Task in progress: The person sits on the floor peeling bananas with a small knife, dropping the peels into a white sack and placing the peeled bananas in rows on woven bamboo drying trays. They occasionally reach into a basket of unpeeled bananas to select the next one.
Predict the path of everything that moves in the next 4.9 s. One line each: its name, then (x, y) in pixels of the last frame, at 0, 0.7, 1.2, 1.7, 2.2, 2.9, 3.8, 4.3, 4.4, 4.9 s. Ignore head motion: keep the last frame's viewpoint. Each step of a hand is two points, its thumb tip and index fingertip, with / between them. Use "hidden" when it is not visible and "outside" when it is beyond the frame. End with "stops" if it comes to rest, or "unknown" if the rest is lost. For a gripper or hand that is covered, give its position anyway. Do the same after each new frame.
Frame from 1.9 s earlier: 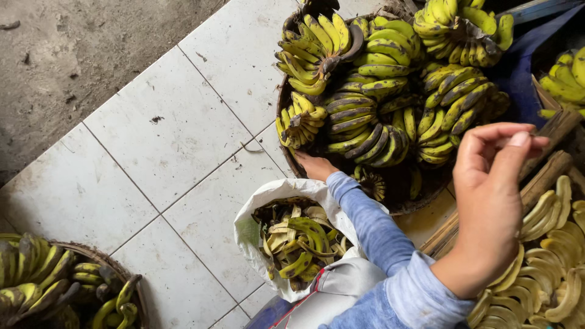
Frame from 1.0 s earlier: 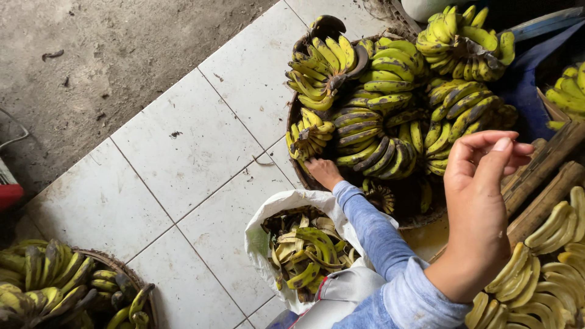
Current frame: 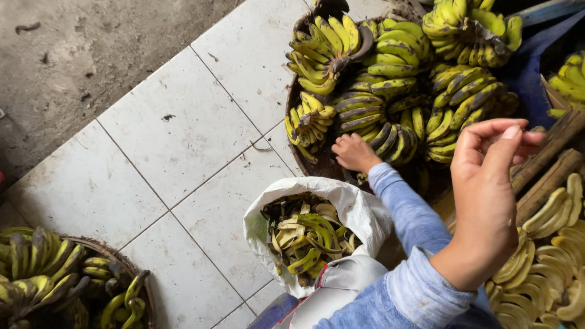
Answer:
yellow-green banana: hidden (423, 127) (500, 98) (444, 193) (341, 239) (262, 232) (289, 234) (223, 225) (212, 218) (271, 221)
left hand: (512, 132)/(516, 136) (524, 140)/(531, 144) (440, 118)/(423, 108) (427, 200)/(442, 155) (350, 229)/(340, 208) (274, 240)/(263, 212) (296, 240)/(285, 229) (210, 235)/(206, 207) (200, 226)/(196, 196) (261, 229)/(279, 201)
right hand: (337, 156)/(330, 145) (426, 97)/(435, 99) (530, 119)/(548, 99) (514, 266)/(546, 210) (356, 260)/(357, 244) (314, 240)/(315, 221) (303, 215)/(297, 213) (364, 205)/(359, 196) (341, 214)/(335, 208) (283, 239)/(292, 227)

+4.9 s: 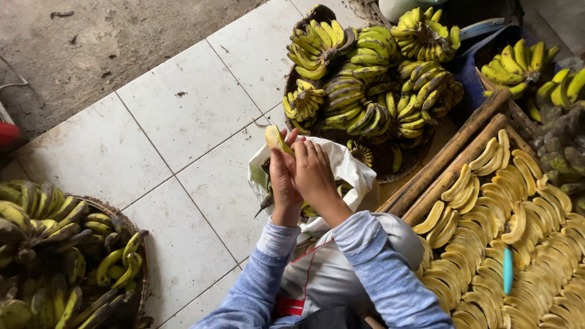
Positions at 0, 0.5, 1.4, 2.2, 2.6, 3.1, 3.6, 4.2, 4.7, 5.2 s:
yellow-green banana: (278, 143) (282, 136) (281, 141) (286, 155) (288, 153) (306, 163) (301, 159) (315, 145) stops
left hand: (269, 150)/(284, 133) (287, 146)/(282, 131) (293, 148)/(278, 130) (296, 155)/(293, 145) (292, 148)/(302, 138) (315, 162)/(325, 150) (312, 157)/(311, 146) (322, 142)/(323, 134) (330, 145)/(331, 138) (330, 164)/(329, 132)
right hand: (288, 154)/(295, 147) (298, 140)/(303, 141) (321, 128)/(319, 129) (308, 148)/(311, 137) (308, 160)/(308, 150) (342, 152)/(338, 139) (321, 180)/(326, 154) (339, 153)/(342, 137) (344, 151)/(351, 131) (340, 143)/(350, 134)

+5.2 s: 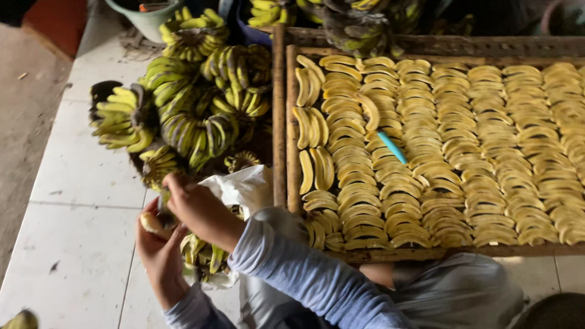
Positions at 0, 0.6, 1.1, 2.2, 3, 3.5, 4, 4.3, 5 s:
yellow-green banana: (157, 222) hidden hidden (165, 248) (327, 126) (333, 131) (331, 132) (339, 127) (351, 130)
left hand: (183, 220)/(158, 198) (155, 186)/(150, 179) (144, 186)/(142, 184) (164, 238)/(169, 241) (318, 111)/(328, 103) (319, 109)/(333, 109) (321, 110)/(331, 113) (326, 110)/(336, 114) (359, 129)/(360, 122)
right hand: (169, 201)/(171, 186) (139, 208)/(144, 193) (126, 213)/(133, 204) (162, 209)/(164, 205) (329, 179)/(332, 171) (343, 156)/(350, 136) (340, 150)/(343, 132) (341, 139)/(345, 122) (358, 124)/(362, 107)

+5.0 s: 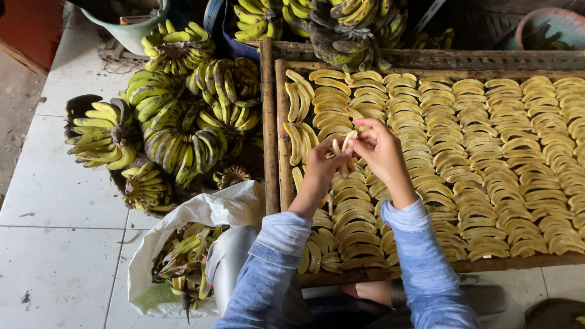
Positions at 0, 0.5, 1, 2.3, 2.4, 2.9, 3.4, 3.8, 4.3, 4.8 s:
yellow-green banana: (344, 146) (343, 150) (335, 145) (330, 149) (328, 149) (338, 144) (342, 144) (351, 142) (345, 156) (359, 171)
left hand: (352, 146)/(352, 138) (342, 148)/(341, 149) (337, 142)/(338, 141) (327, 146)/(327, 140) (325, 145)/(325, 139) (347, 150)/(334, 131) (342, 149)/(335, 127) (355, 153)/(346, 136) (345, 159)/(344, 156) (355, 169)/(356, 176)
right hand: (351, 141)/(354, 123) (345, 150)/(345, 139) (340, 156)/(350, 133) (336, 146)/(333, 136) (335, 147)/(332, 136) (347, 140)/(347, 125) (350, 146)/(353, 138) (359, 139)/(359, 131) (350, 156)/(346, 148) (361, 162)/(358, 163)

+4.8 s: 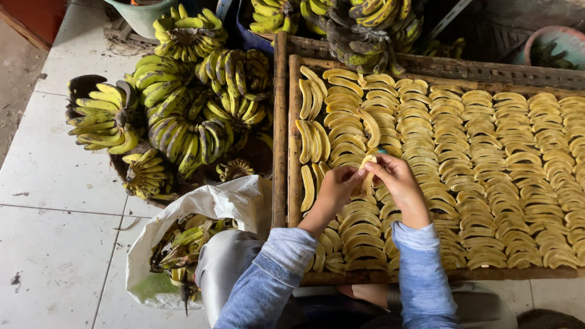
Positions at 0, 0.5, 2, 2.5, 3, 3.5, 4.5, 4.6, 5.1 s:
yellow-green banana: (367, 174) (343, 148) (322, 114) (346, 107) (315, 72) stops
curved peeled banana: (372, 128) (372, 128) (372, 128) (372, 128) (372, 128) (374, 138) (377, 156) (372, 166) (377, 221)
left hand: (364, 171)/(364, 178) (336, 144)/(345, 146) (321, 113)/(320, 111) (327, 124)/(319, 122) (323, 125)/(323, 125) (318, 122)/(319, 122) (318, 118)/(318, 117) (351, 137)/(341, 130) (373, 184)/(357, 167)
right hand: (371, 165)/(367, 165) (359, 171)/(352, 157) (341, 105)/(337, 97) (350, 91)/(352, 88) (317, 54)/(322, 54) (347, 65)/(347, 62) (374, 154)/(370, 148) (376, 168)/(370, 163) (388, 223)/(375, 216)

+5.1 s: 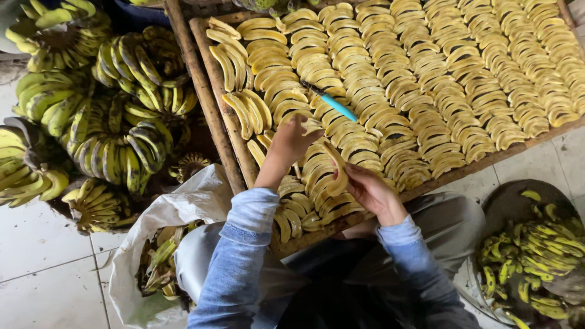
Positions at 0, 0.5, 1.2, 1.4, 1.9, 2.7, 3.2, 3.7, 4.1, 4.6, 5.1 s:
curved peeled banana: (339, 170) (335, 163) (319, 146) (314, 139) (331, 120) outside outside stops
left hand: (325, 134)/(306, 121) (335, 141)/(334, 144) (312, 126)/(314, 127) (305, 119)/(305, 120) (309, 115)/(305, 114) (322, 134)/(316, 127) (323, 142)/(319, 139) (319, 132)/(309, 125) (255, 119)/(226, 109) (211, 112)/(197, 120) (221, 114)/(220, 127)
right hand: (351, 167)/(338, 164) (348, 165)/(344, 160) (340, 113)/(340, 105) (330, 130)/(318, 124) (344, 122)/(342, 113) outside outside (359, 113)/(359, 102) (460, 119)/(468, 110) (431, 113)/(432, 107) (377, 146)/(373, 138)

